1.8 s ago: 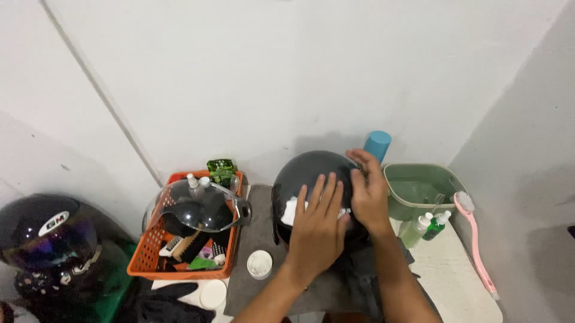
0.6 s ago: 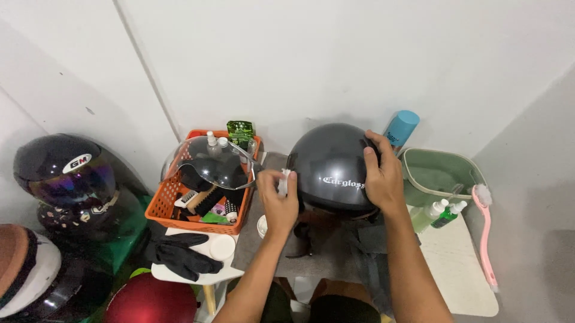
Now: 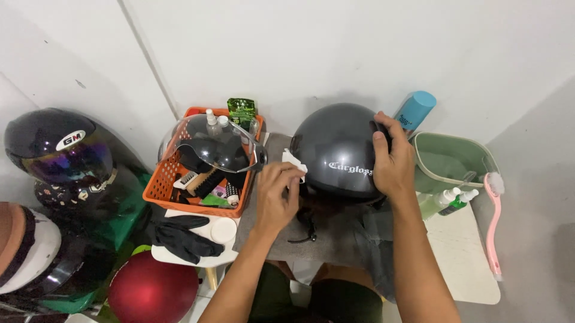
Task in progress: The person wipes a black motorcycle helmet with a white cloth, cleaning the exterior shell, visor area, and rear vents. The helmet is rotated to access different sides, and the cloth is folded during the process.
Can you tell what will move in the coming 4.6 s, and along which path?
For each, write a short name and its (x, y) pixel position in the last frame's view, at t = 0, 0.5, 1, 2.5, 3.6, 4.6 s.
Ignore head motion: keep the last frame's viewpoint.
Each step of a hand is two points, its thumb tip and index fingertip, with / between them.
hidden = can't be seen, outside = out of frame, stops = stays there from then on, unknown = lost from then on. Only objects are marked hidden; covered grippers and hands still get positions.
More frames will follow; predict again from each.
white cloth: (294, 164) (299, 171) (303, 174) (311, 178) (288, 169) (364, 197)
left hand: (295, 176)/(303, 176) (304, 181)/(311, 184) (310, 186)/(314, 184) (328, 195)/(331, 194) (318, 209)/(299, 170) (366, 226)/(384, 207)

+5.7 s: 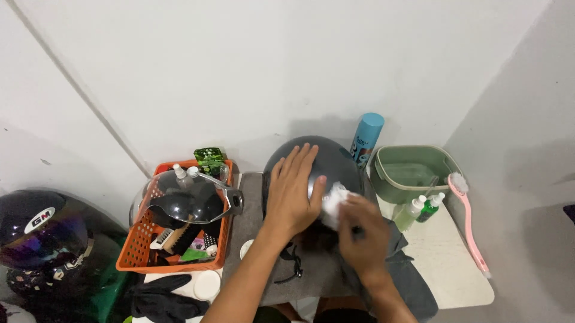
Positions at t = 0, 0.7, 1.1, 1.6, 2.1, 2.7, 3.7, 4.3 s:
black Cargloss helmet: (314, 182) (314, 181) (319, 182) (313, 189) (307, 190) (306, 188) (307, 202) (317, 183)
white cloth: (336, 203) (364, 202) (349, 198) (332, 184) (353, 190) (351, 183) (322, 154) (307, 151)
left hand: (324, 177)/(316, 148) (321, 169)/(310, 140) (317, 170)/(306, 141) (293, 180)/(283, 149) (278, 176)/(263, 145) (273, 176)/(264, 149) (287, 198)/(286, 171) (307, 174)/(293, 138)
right hand: (340, 213)/(340, 203) (357, 216)/(355, 213) (348, 229)/(344, 203) (320, 233)/(323, 190) (340, 219)/(351, 196) (355, 196)/(351, 180) (332, 182)/(324, 161) (330, 163)/(303, 154)

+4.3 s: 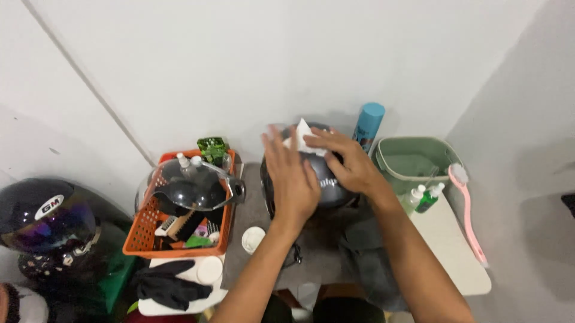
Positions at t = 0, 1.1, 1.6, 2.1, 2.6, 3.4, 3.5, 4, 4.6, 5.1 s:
black Cargloss helmet: (314, 170) (311, 170) (306, 166) (305, 163) (310, 163) (306, 161) (307, 162) (308, 167) (311, 170) (326, 171)
white cloth: (305, 139) (298, 149) (320, 156) (311, 143) (302, 130) (326, 125) (341, 133) (339, 135) (300, 153) (292, 164)
left hand: (306, 162)/(292, 127) (314, 180)/(297, 144) (338, 198)/(332, 152) (270, 128)/(277, 143) (334, 165)/(301, 122) (319, 161)/(297, 126) (320, 162)/(298, 128) (317, 166)/(295, 133) (303, 178)/(303, 145) (296, 187)/(290, 153)
right hand: (328, 151)/(301, 142) (345, 143)/(332, 116) (352, 146)/(337, 115) (340, 142)/(333, 113) (339, 142)/(332, 113) (337, 131)/(327, 123) (329, 117)/(333, 125) (341, 143)/(335, 132) (309, 184)/(332, 134) (352, 196)/(356, 181)

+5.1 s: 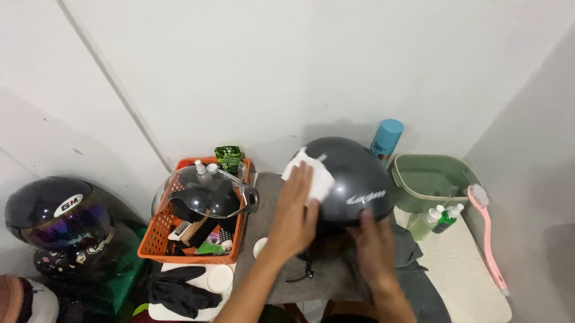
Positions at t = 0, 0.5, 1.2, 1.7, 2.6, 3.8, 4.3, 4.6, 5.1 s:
black Cargloss helmet: (343, 185) (351, 185) (353, 188) (345, 186) (342, 185) (356, 184) (349, 182) stops
white cloth: (310, 176) (307, 163) (324, 215) (318, 208) (354, 161) (343, 148) (295, 174) (361, 181) (330, 136)
left hand: (314, 199)/(309, 166) (318, 179)/(303, 151) (358, 244)/(319, 211) (362, 240)/(320, 205) (368, 185)/(374, 155) (342, 147)/(339, 131) (297, 174)/(298, 171) (378, 207)/(383, 172) (335, 133)/(337, 133)
right hand: (368, 212)/(372, 196) (394, 191)/(423, 186) (351, 168)/(352, 149) (340, 166)/(338, 145) (416, 150)/(398, 113) (395, 151)/(386, 116) (392, 146)/(380, 118) (406, 153)/(387, 122) (412, 155)/(395, 126)

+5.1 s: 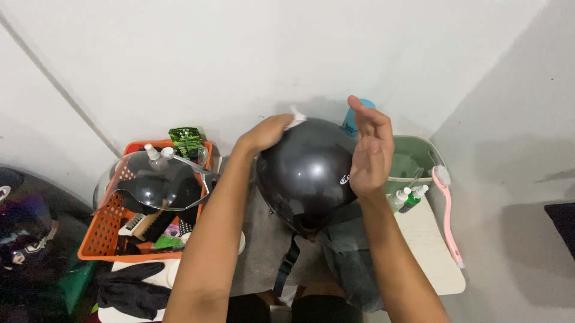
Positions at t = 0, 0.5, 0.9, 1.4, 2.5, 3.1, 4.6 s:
black Cargloss helmet: (308, 173) (308, 176) (304, 173) (301, 177) (308, 175) (311, 170) (316, 225)
white cloth: (296, 118) (253, 179) (300, 178) (274, 132) (317, 150) (324, 131) (336, 165)
left hand: (300, 115)/(304, 115) (252, 179)/(270, 173) (321, 205)/(305, 169) (268, 129)/(279, 132) (341, 171)/(324, 124) (322, 166)/(299, 130) (301, 200)/(285, 155)
right hand: (379, 142)/(362, 109) (364, 137)/(353, 110) (351, 141)/(342, 116) (350, 146)/(335, 116) (348, 136)/(340, 114) (315, 135)/(319, 114) (343, 189)/(334, 155)

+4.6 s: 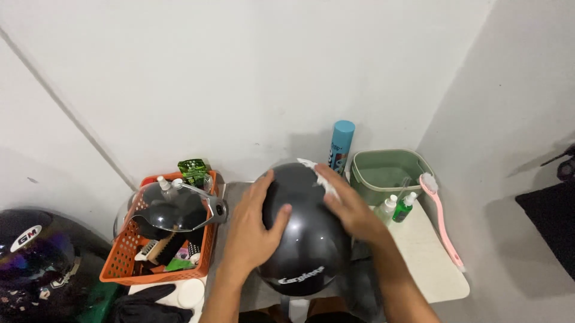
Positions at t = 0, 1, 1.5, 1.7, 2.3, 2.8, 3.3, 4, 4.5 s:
black Cargloss helmet: (303, 228) (276, 240) (290, 248) (289, 251) (289, 250) (283, 241) (292, 234) (273, 237) (280, 241)
white cloth: (321, 178) (288, 199) (310, 190) (286, 215) (319, 184) (277, 210) (290, 211) (277, 190) (272, 215)
left hand: (287, 206)/(272, 171) (270, 216)/(249, 173) (289, 236)/(256, 184) (278, 232)/(255, 182) (269, 222)/(237, 174) (252, 205)/(234, 172) (266, 205)/(245, 173) (254, 211)/(237, 175) (261, 208)/(245, 171)
right hand: (325, 195)/(316, 169) (281, 247)/(275, 196) (313, 206)/(300, 180) (266, 287)/(266, 217) (334, 191)/(314, 182) (261, 266)/(266, 195) outside/(214, 283) (272, 211)/(270, 177) (266, 284)/(257, 217)

